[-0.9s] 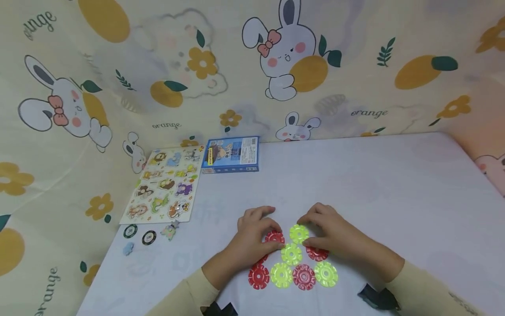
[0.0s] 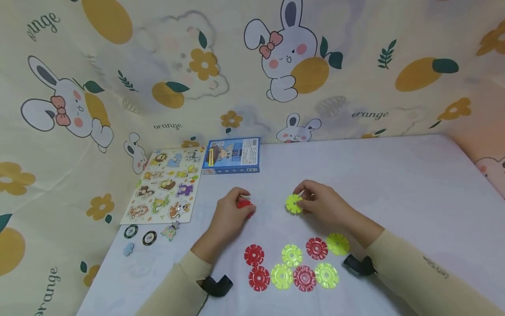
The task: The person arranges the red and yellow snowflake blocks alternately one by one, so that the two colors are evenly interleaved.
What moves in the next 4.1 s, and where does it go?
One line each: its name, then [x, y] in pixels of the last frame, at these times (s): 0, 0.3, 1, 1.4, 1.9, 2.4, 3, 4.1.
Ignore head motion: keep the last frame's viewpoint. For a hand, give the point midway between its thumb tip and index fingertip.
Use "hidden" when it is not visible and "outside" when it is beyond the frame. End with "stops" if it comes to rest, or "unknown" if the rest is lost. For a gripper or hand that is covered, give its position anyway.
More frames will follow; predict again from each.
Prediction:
red snowflake block: [245, 208] [245, 198] [247, 191] stops
yellow snowflake block: [294, 204] [277, 192] [267, 189] [261, 188] stops
red snowflake block: [316, 248] [316, 248] [316, 248] [316, 248] [316, 248] [316, 248] [315, 248] [284, 192]
left hand: [258, 201] [249, 194] [256, 207] [255, 207] [256, 206] [263, 208] [266, 209] unknown
right hand: [300, 199] [285, 190] [272, 208] [265, 207] [264, 205] [295, 197] [320, 245] [289, 203]

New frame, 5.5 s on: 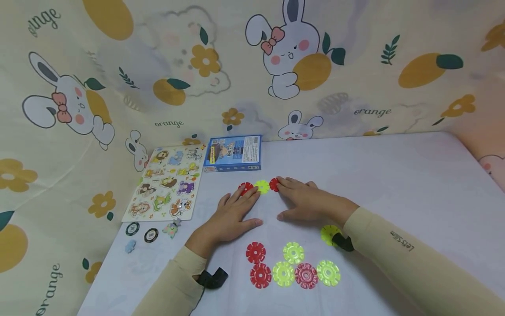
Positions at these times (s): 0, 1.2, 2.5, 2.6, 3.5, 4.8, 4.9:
yellow snowflake block: [331, 234] [334, 238] [299, 181] [297, 179] stops
red snowflake block: [306, 276] [306, 276] [306, 276] [306, 276] [306, 276] [310, 251] [313, 231]
right hand: [281, 201] [335, 239] [301, 194] [298, 194] [297, 191] [313, 244] [317, 225]

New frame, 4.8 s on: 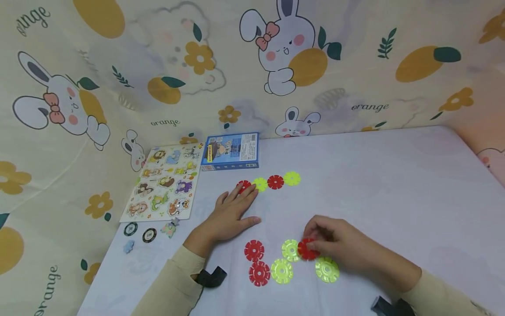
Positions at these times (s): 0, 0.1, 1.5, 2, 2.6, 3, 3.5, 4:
red snowflake block: [309, 248] [311, 228] [307, 175] stops
yellow snowflake block: [327, 270] [327, 270] [327, 270] [327, 270] [328, 270] [329, 230] [336, 172] [328, 172]
right hand: [311, 242] [315, 222] [310, 191] [324, 194] [330, 271] [329, 224] [345, 170] [330, 185]

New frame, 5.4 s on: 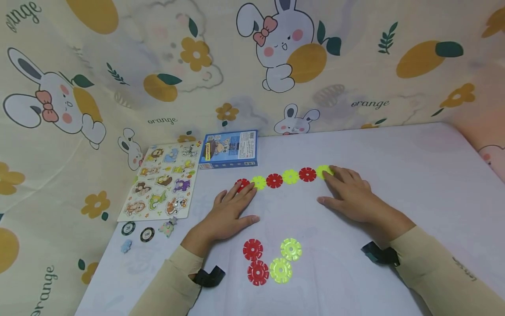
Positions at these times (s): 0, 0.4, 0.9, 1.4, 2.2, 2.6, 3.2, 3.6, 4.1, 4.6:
red snowflake block: [252, 249] [252, 249] [253, 251] [284, 215] [346, 171] stops
right hand: [325, 186] [295, 204] [257, 250] [289, 211] [351, 174] [345, 179] [344, 184] [343, 184] [319, 189] [291, 249]

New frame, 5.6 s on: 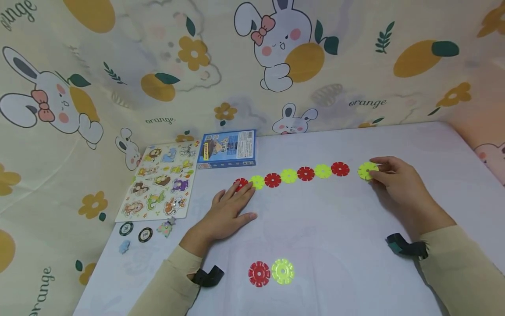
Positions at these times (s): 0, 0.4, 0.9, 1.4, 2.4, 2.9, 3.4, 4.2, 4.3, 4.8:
yellow snowflake block: [368, 171] [362, 165] [356, 166] stops
red snowflake block: [260, 274] [260, 274] [260, 274] [260, 274] [267, 275] [298, 286] [296, 276] [378, 172] [381, 169] [376, 165]
right hand: [372, 165] [362, 172] [358, 179] [347, 170] [263, 279] [285, 274] [294, 280] [384, 163] [390, 161] [377, 176]

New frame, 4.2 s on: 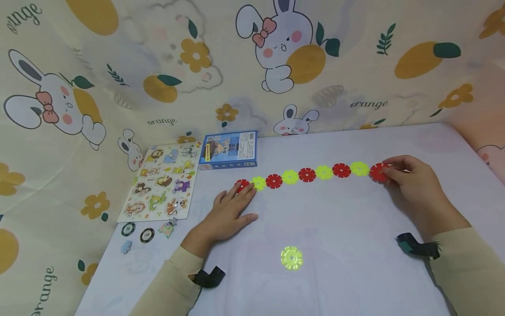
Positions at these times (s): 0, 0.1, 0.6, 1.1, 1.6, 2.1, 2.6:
yellow snowflake block: [291, 257] [291, 257] [291, 257] [291, 257] [291, 257] [300, 259] [379, 176]
right hand: [386, 164] [392, 162] [378, 177] [360, 166] [299, 225] [299, 251] [382, 167]

